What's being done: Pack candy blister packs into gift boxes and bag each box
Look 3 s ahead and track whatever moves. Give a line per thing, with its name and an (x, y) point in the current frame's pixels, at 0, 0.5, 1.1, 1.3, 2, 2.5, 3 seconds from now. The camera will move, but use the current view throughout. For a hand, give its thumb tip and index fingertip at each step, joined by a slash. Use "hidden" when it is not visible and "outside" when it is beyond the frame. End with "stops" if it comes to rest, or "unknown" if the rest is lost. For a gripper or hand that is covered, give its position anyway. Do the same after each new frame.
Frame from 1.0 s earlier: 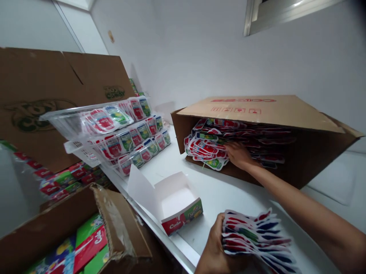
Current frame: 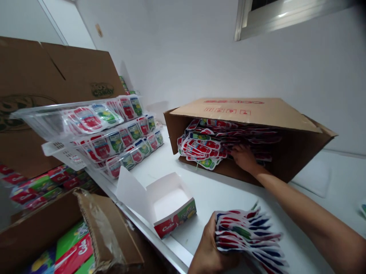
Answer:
stack of candy blister packs: (249, 237) (249, 239) (248, 234) (247, 236) (252, 240) (256, 242) (253, 240)
left hand: (245, 262)/(237, 218) (241, 262)/(228, 211) (245, 262)/(224, 206) (244, 262)/(235, 224) (247, 266)/(220, 209) (254, 272)/(228, 211) outside/(238, 224)
right hand: (235, 154)/(232, 156) (233, 208)/(237, 211) (220, 151)/(215, 148) (222, 146)/(220, 147) (264, 193)/(240, 209) outside/(282, 224) outside/(250, 225)

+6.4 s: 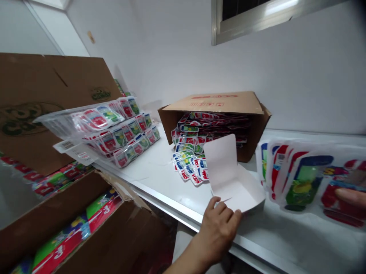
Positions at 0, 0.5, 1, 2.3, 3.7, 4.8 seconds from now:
stack of candy blister packs: hidden (247, 184) (238, 191) (234, 187) (244, 202) (241, 197)
red and green Cola/Sprite gift box: (236, 189) (225, 176) (231, 185) (231, 188) (237, 203) (243, 206)
left hand: (234, 217)/(242, 211) (237, 225)/(243, 222) (235, 225)/(241, 227) (242, 215)/(243, 211) (205, 186)/(213, 187) (227, 193)/(221, 190)

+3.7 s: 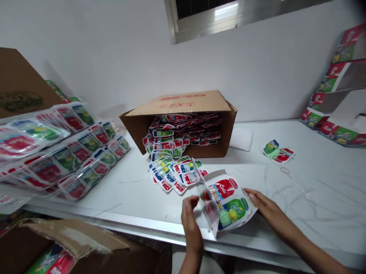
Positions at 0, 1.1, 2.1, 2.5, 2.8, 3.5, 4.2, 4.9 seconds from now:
stack of candy blister packs: (230, 202) (227, 198) (233, 206) (234, 206) (234, 205) (238, 208) (238, 208) hidden
red and green Cola/Sprite gift box: (224, 205) (230, 207) (236, 208) (235, 209) (235, 207) (241, 211) (241, 213) (237, 211)
left hand: (190, 199)/(199, 195) (213, 199)/(207, 195) (219, 200)/(223, 197) (221, 200)/(223, 201) (221, 201)/(223, 201) (224, 201)/(225, 199) (223, 201)/(225, 200) (222, 201)/(214, 181)
right hand: (248, 195)/(240, 192) (224, 224)/(208, 206) (258, 192)/(256, 183) (244, 200)/(244, 200) (255, 190)/(248, 184) (267, 208)/(269, 205) (250, 195)/(249, 192) (257, 219)/(262, 197)

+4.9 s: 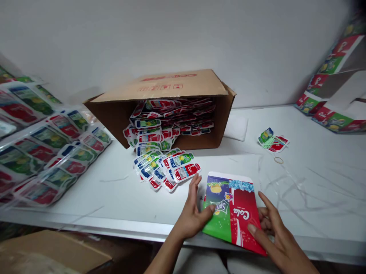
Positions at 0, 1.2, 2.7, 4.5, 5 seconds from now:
red and green Cola/Sprite gift box: (232, 213) (238, 219) (235, 217) (219, 198) (222, 207)
clear plastic bag: hidden hidden hidden (271, 90) (257, 139)
left hand: (216, 204)/(206, 180) (219, 194)/(213, 187) (218, 188)/(216, 190) (206, 183)/(210, 180) (233, 190)/(228, 168)
right hand: (253, 220)/(257, 194) (225, 192)/(216, 184) (252, 187)/(238, 186) (286, 95)/(284, 97) (306, 115)/(307, 121)

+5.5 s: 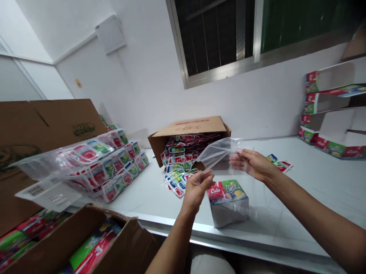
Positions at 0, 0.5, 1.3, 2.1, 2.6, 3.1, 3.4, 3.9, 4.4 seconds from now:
red and green Cola/Sprite gift box: (228, 202) (228, 202) (228, 202) (228, 202) (228, 202) (228, 202) (228, 202) (229, 198) (228, 195)
clear plastic bag: (224, 158) (222, 154) (213, 146) (220, 154) (249, 210) (255, 224) (263, 225) (246, 215) (247, 213)
left hand: (216, 176)/(214, 173) (208, 158)/(206, 173) (202, 161)/(200, 152) (205, 173)/(205, 165) (214, 204)/(207, 188) (222, 209)/(206, 187) (220, 208)/(210, 192) (224, 213)/(209, 181) (222, 213)/(208, 180)
right hand: (237, 151)/(239, 152) (245, 148)/(255, 137) (225, 156)/(220, 158) (232, 170)/(232, 170) (254, 198)/(250, 197) (257, 203)/(252, 197) (252, 200)/(252, 197) (242, 202)/(236, 179) (234, 173)/(230, 183)

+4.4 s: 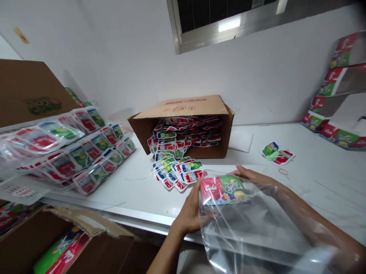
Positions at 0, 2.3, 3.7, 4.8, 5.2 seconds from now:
red and green Cola/Sprite gift box: (225, 196) (225, 197) (224, 196) (218, 186) (220, 190)
clear plastic bag: (249, 222) (230, 197) (224, 196) (220, 194) (221, 197)
right hand: (235, 171)/(228, 182) (240, 219)/(240, 185) (236, 219)/(243, 190) (230, 188)/(231, 186) (231, 191)/(231, 193)

